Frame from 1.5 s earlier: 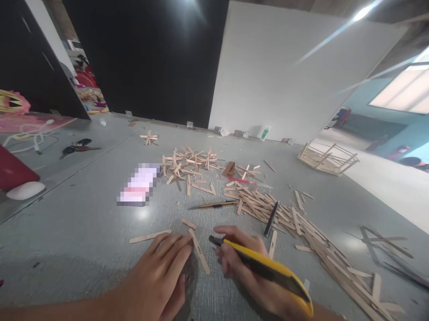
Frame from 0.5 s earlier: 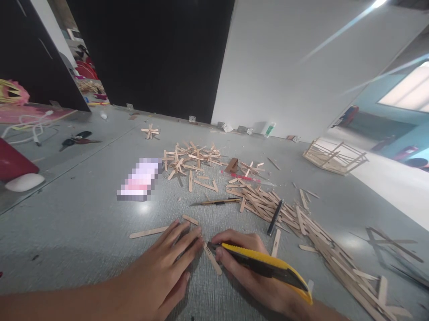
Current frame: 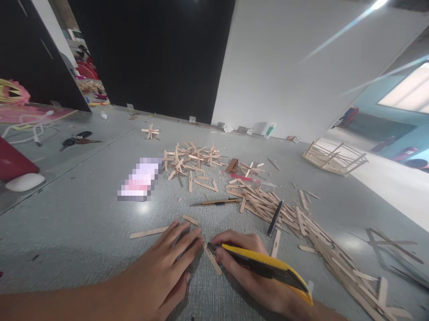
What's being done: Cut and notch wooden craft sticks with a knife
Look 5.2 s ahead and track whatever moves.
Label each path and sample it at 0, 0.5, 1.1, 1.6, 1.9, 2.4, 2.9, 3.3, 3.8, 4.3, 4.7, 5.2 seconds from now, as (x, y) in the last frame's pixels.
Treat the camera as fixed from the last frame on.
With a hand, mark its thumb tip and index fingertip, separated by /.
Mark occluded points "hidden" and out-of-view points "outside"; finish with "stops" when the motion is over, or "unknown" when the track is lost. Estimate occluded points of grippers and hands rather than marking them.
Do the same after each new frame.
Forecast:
right hand: (220, 248)/(213, 250) (219, 250)/(213, 253) (219, 251)/(213, 252) (219, 251)/(214, 253) (218, 249)/(215, 255) (219, 251)/(216, 257) (222, 248)/(220, 260) (221, 249)/(217, 257) (222, 248)/(218, 257) (222, 248)/(219, 259) (223, 248)/(218, 258) (221, 253)/(222, 260)

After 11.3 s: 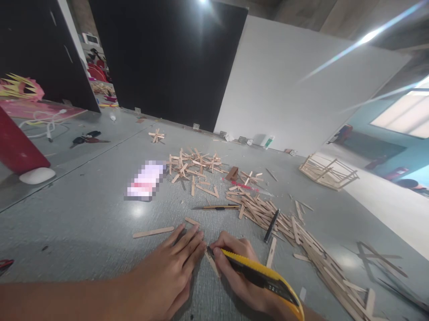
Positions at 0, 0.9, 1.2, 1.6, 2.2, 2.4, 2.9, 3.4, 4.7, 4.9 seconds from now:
yellow and black utility knife: (257, 272) (265, 268) (257, 271) (255, 279) (263, 274) (263, 267) (258, 271) (255, 280) (261, 271) (259, 271)
left hand: (184, 276)/(208, 248) (184, 277)/(209, 248) (185, 278)/(208, 247) (184, 278)/(207, 247) (195, 284)/(207, 246) (196, 284)/(208, 246) (189, 278)/(207, 247) (189, 280)/(206, 247) (196, 291)/(208, 249) (194, 290)/(208, 250)
right hand: (216, 249)/(218, 263) (220, 247)/(225, 264) (216, 247)/(217, 259) (214, 252)/(215, 262) (217, 250)/(227, 269) (220, 244)/(226, 266) (215, 246)/(220, 263) (213, 253)/(217, 264) (220, 246)/(224, 263) (217, 247)/(221, 261)

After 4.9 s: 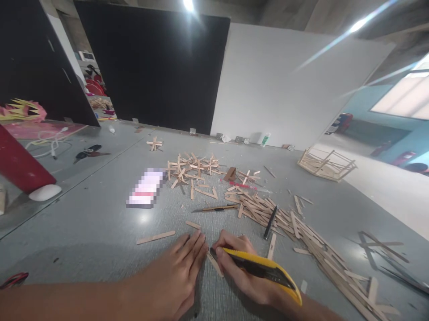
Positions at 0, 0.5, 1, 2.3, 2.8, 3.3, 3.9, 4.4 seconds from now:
yellow and black utility knife: (257, 267) (255, 267) (254, 276) (223, 286) (228, 285) (263, 279) (260, 260) (258, 255)
wooden craft stick with a slot: (210, 256) (210, 257) (209, 257) (210, 245) (203, 250) (208, 257) (207, 251) (212, 251)
left hand: (197, 290)/(209, 251) (191, 286)/(208, 253) (193, 285)/(205, 248) (191, 245)/(203, 222) (201, 259)/(203, 247) (207, 275)/(206, 276) (186, 254)/(203, 252) (192, 257)/(209, 248)
right hand: (216, 247)/(221, 260) (215, 247)/(220, 261) (215, 255)/(222, 265) (218, 278)/(206, 269) (223, 287)/(209, 272) (230, 253)/(222, 245) (222, 244)/(218, 247) (217, 243)/(223, 256)

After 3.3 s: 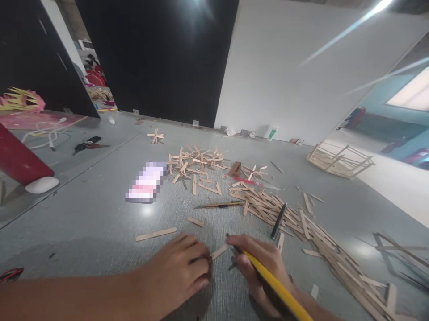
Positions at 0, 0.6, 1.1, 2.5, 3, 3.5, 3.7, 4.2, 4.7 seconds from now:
yellow and black utility knife: (273, 285) (270, 264) (268, 258) (267, 264) (265, 284) (271, 286) (272, 288) (260, 287) (248, 286)
wooden craft stick with a slot: (212, 257) (210, 250) (215, 250) (216, 251) (215, 249) (213, 248) (214, 247) (214, 243) (205, 252)
left hand: (210, 276)/(209, 276) (188, 253)/(206, 250) (195, 256)/(213, 247) (193, 253)/(211, 244) (192, 261)/(211, 238) (196, 258)/(210, 237) (186, 259)/(211, 239) (192, 248)/(212, 226) (194, 246)/(202, 253)
right hand: (236, 254)/(227, 245) (227, 244)/(223, 246) (222, 242)/(228, 257) (225, 246)/(227, 257) (221, 255)/(225, 259) (223, 255)/(230, 261) (225, 255)/(227, 262) (222, 283)/(212, 275) (227, 253)/(219, 239)

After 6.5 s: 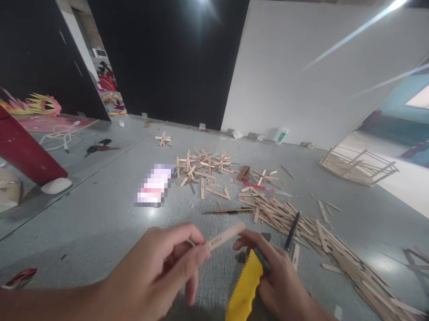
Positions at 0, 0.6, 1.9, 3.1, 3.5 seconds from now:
yellow and black utility knife: (247, 285) (263, 281) hidden (264, 289) (268, 286)
wooden craft stick with a slot: (214, 243) (208, 245) (213, 262) stops
left hand: (206, 245)/(204, 269) (210, 244)/(199, 262) (208, 257)/(189, 273) (210, 256)/(189, 272) (211, 260)/(190, 271)
right hand: (258, 269)/(238, 236) (254, 234)/(252, 212) (252, 277)/(229, 260) (251, 287)/(230, 259) (247, 285)/(228, 260)

